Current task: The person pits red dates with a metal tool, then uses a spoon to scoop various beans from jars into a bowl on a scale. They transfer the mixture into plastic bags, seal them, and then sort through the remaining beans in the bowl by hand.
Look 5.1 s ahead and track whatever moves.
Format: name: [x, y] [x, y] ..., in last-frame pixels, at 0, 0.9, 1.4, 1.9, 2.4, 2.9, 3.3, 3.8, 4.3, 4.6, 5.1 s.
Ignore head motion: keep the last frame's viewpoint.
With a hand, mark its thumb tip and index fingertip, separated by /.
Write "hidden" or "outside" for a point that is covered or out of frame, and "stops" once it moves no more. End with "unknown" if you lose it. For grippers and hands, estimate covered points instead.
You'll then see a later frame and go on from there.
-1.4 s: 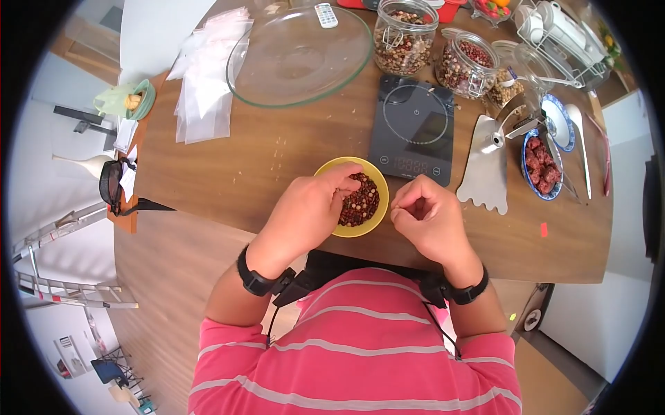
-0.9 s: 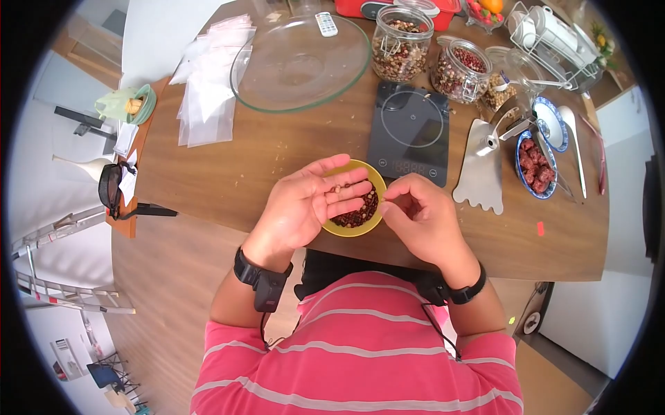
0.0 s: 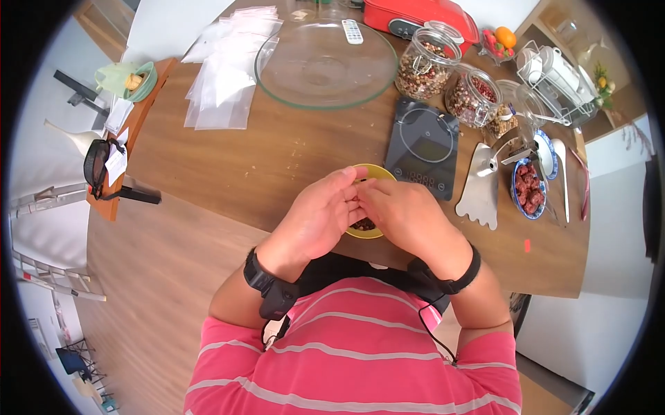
yellow bowl of mixed beans: [365, 201] [365, 201] [365, 201] [364, 200] [376, 163] [366, 184] [369, 210] stops
left hand: [346, 166]/[373, 171] [347, 173]/[370, 172] [339, 178]/[346, 168] [332, 186]/[322, 190] [351, 179]/[338, 159] [341, 180]/[334, 169] [345, 197]/[340, 188] [345, 192]/[340, 195] [345, 198]/[340, 194] stops
right hand: [371, 210]/[371, 203] [427, 161]/[426, 155] [523, 88]/[527, 89] [526, 82]/[529, 82] [531, 100]/[534, 109] [535, 98]/[538, 102] [393, 208]/[378, 199] [381, 225]/[356, 224] [364, 194]/[351, 198] [362, 201]/[353, 198] [379, 195]/[368, 182]

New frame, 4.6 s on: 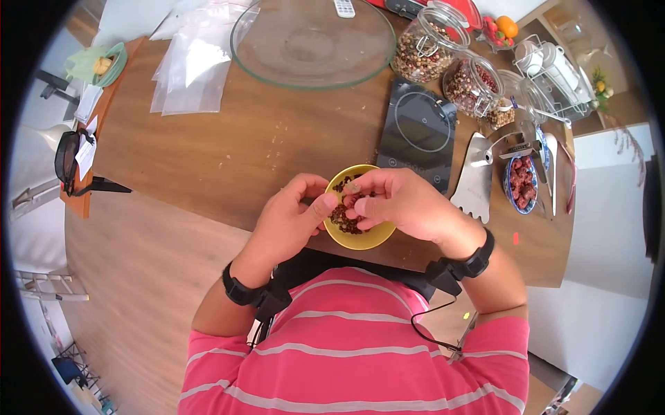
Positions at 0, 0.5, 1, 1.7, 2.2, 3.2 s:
yellow bowl of mixed beans: [361, 207] [359, 208] [360, 209] [360, 209] [357, 203] [530, 62]
left hand: [334, 196]/[327, 188] [333, 199]/[326, 190] [332, 201]/[328, 190] [332, 201]/[327, 190] [330, 198]/[324, 186] [523, 51]/[499, 23]
right hand: [357, 199]/[345, 194] [378, 195]/[365, 179] [384, 178]/[368, 186] [382, 191]/[365, 187] [372, 216]/[384, 212] [484, 250]/[480, 253]

